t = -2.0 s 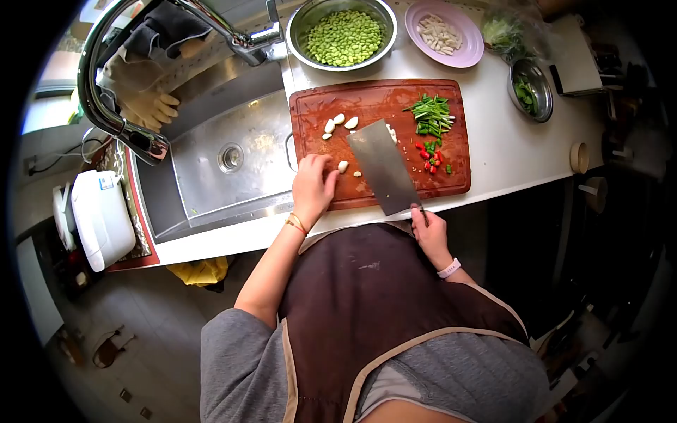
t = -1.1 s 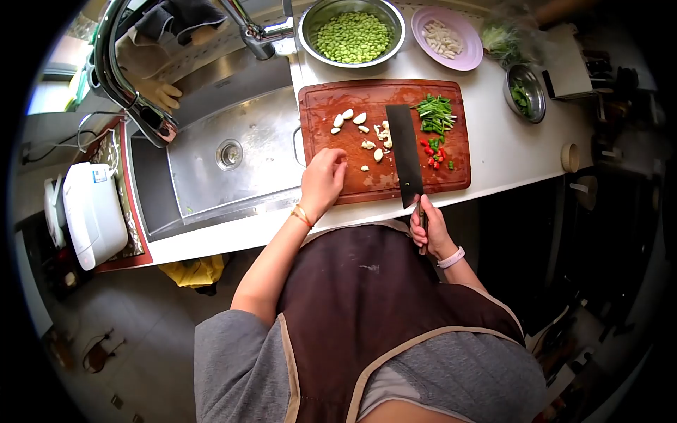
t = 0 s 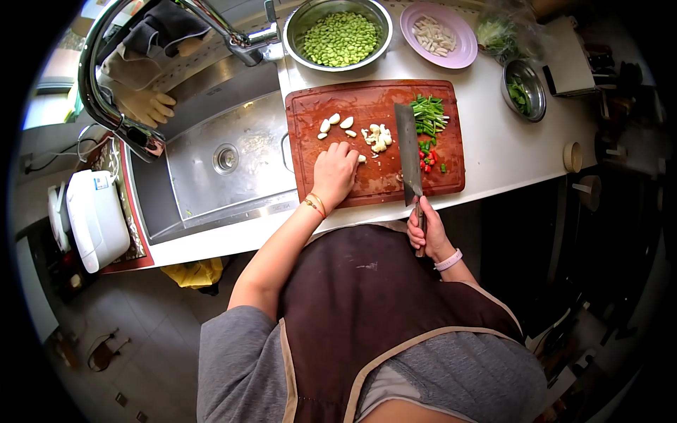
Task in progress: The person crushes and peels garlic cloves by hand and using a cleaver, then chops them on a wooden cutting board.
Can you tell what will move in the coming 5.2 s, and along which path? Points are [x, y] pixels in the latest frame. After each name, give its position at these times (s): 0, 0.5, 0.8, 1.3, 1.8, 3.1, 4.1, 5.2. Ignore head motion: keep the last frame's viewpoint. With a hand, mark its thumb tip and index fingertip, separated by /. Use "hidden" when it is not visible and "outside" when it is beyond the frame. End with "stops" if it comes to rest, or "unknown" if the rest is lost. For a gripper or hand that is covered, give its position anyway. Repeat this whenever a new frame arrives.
steel cleaver with wooden handle: [408, 157] [409, 155] [408, 153] [455, 95] [420, 92] [391, 166] [368, 188] [425, 187]
garlic clove: [361, 159] [382, 152] [391, 156] [405, 183] [394, 175] hidden hidden hidden
left hand: [356, 164]/[355, 157] [357, 170]/[357, 167] [353, 180]/[358, 173] [375, 188]/[376, 189] [375, 181]/[374, 184] [278, 149]/[274, 140] [238, 167]/[234, 166] [403, 164]/[411, 147]
right hand: [425, 196]/[416, 223] [425, 194]/[416, 220] [422, 196]/[417, 218] [404, 190]/[424, 172] [390, 197]/[403, 186] [423, 209]/[427, 209] [402, 217]/[400, 242] [429, 239]/[443, 275]

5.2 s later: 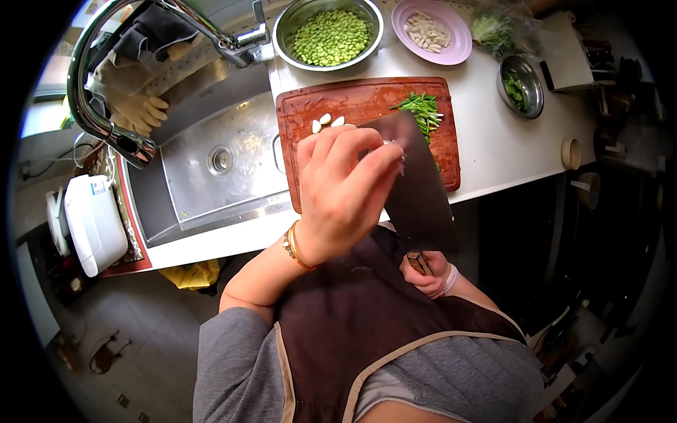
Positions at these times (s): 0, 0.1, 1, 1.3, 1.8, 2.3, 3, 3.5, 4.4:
steel cleaver with wooden handle: [416, 188] [415, 188] [406, 177] [394, 169] [302, 170] [256, 160] [366, 146] [396, 135] [408, 131]
small garlic clove: [313, 137] [313, 137] [313, 137] [313, 137] [313, 137] [313, 137] [313, 137] [284, 158] [336, 127]
left hand: [388, 168]/[394, 151] [381, 164]/[386, 151] [372, 154]/[380, 139] [359, 167]/[363, 161] [245, 168]/[226, 151] [203, 182]/[203, 186] [245, 161]/[243, 161] [293, 160]/[289, 147] [315, 165]/[320, 204]
right hand: [421, 242]/[435, 278] [422, 243]/[435, 277] [417, 235]/[432, 270] [409, 230]/[427, 265] [339, 217]/[363, 254] [294, 202]/[314, 239] [395, 196]/[389, 222] [423, 189]/[414, 213] [432, 182]/[422, 205]

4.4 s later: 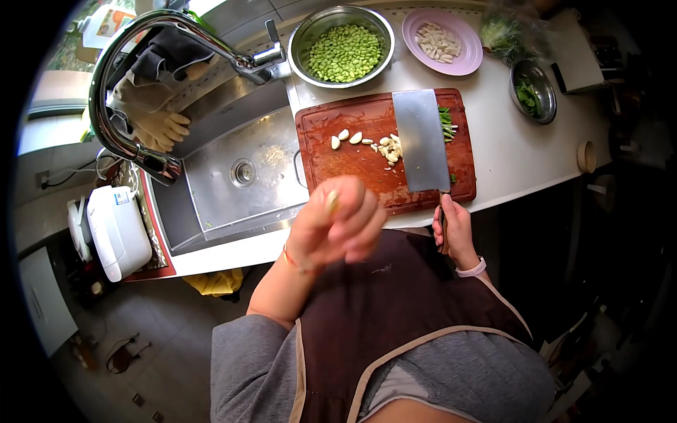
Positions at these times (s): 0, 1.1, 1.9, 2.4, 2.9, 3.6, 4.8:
steel cleaver with wooden handle: [422, 145] [353, 192] [353, 192] [410, 177] [432, 163] [435, 157] [429, 151]
garlic clove: [335, 143] hidden hidden hidden [364, 178] [387, 149] hidden
left hand: [331, 193]/[336, 226] [279, 188]/[278, 182] [270, 188]/[270, 182] [348, 171]/[352, 155] [342, 167]/[363, 160] [386, 156]/[388, 142] [289, 167]/[287, 166]
right hand: [447, 194]/[438, 217] [392, 228]/[390, 244] [384, 222]/[384, 250] [422, 223]/[425, 257] [443, 215]/[449, 252] [448, 213]/[455, 256] [440, 202]/[445, 239]

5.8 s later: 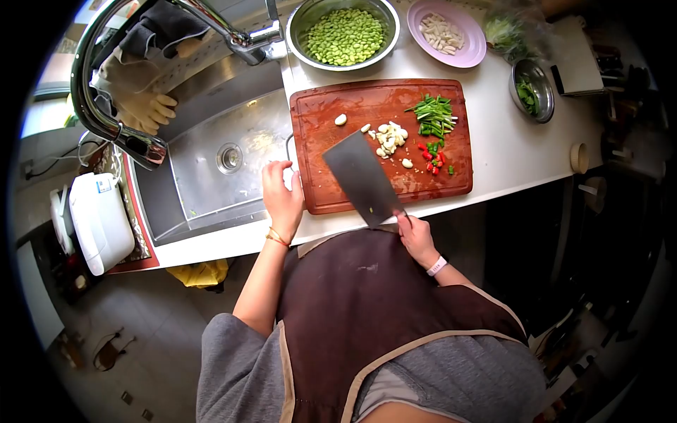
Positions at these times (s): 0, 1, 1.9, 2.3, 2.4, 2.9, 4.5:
steel cleaver with wooden handle: [364, 181] hidden [414, 153] [412, 155] [412, 155] [407, 156] [385, 183]
large garlic clove: hidden [359, 153] [358, 210] [352, 177] [348, 156] [335, 159] [349, 155]
left hand: [294, 174]/[290, 164] [348, 151]/[354, 152] [338, 219]/[325, 210] [338, 182]/[332, 178] [339, 159]/[334, 159] [330, 159]/[330, 156] [322, 164]/[318, 165]

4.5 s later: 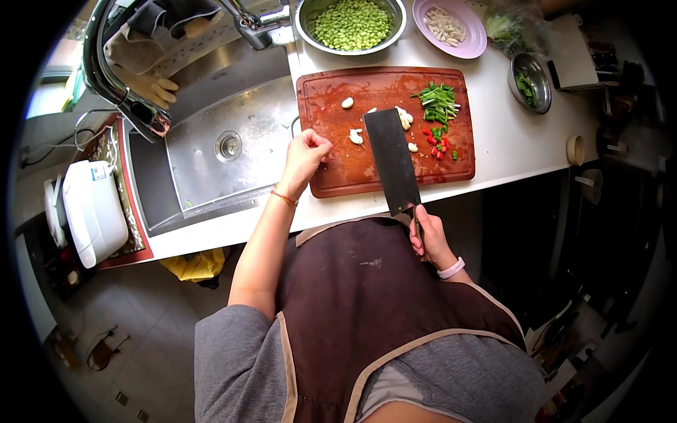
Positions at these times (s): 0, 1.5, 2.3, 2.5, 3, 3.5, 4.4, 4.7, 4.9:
steel cleaver with wooden handle: [392, 165] [489, 87] [486, 68] [473, 68] [464, 68] [476, 68] [466, 66] [454, 69] [459, 69]
large garlic clove: [357, 136] [409, 165] [399, 156] [404, 152] [409, 157] [407, 156] [406, 163] stops
left hand: [330, 144]/[326, 146] [396, 166]/[411, 156] [398, 165]/[400, 151] [400, 162]/[404, 146] [405, 163]/[415, 142] [404, 164]/[405, 140] [401, 169]/[405, 147] [405, 167]/[406, 149] [411, 167]/[411, 149]
right hand: [421, 204]/[415, 233] [442, 171]/[455, 168] [436, 154]/[452, 149] [428, 152]/[442, 149] [419, 158]/[438, 150] [429, 153]/[444, 146] [426, 161]/[440, 154] [416, 169]/[432, 161] [421, 167]/[436, 159]

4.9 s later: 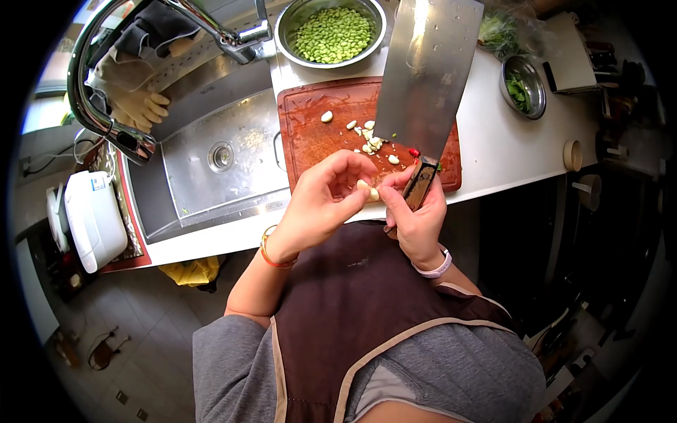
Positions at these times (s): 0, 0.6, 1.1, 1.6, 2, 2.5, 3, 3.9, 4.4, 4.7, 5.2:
steel cleaver with wooden handle: [426, 82] [432, 86] [431, 92] [407, 118] [399, 146] [349, 190] [385, 178] [346, 186] [375, 173] [398, 178] [406, 175]
garlic clove: [327, 116] [327, 116] [327, 116] [327, 116] [327, 116] [327, 116] [327, 116] [349, 133] [363, 144] [387, 143] [379, 145]
left hand: [371, 191]/[372, 172] [375, 184]/[381, 167] [230, 165]/[227, 167] [287, 128]/[283, 114] [338, 146]/[337, 142] [273, 157]/[268, 151] [341, 165]/[338, 159] [283, 177]/[282, 169] [321, 172]/[318, 161] [353, 161]/[349, 145] [373, 157]/[372, 137]
right hand: [384, 189]/[401, 180] [393, 176]/[405, 172] [401, 178]/[409, 174] [427, 187]/[418, 197] [425, 199]/[415, 218] [382, 222]/[383, 240] [403, 221]/[405, 254] [378, 221]/[378, 236] [393, 218]/[397, 252] [404, 228]/[410, 264] [414, 232]/[424, 266]

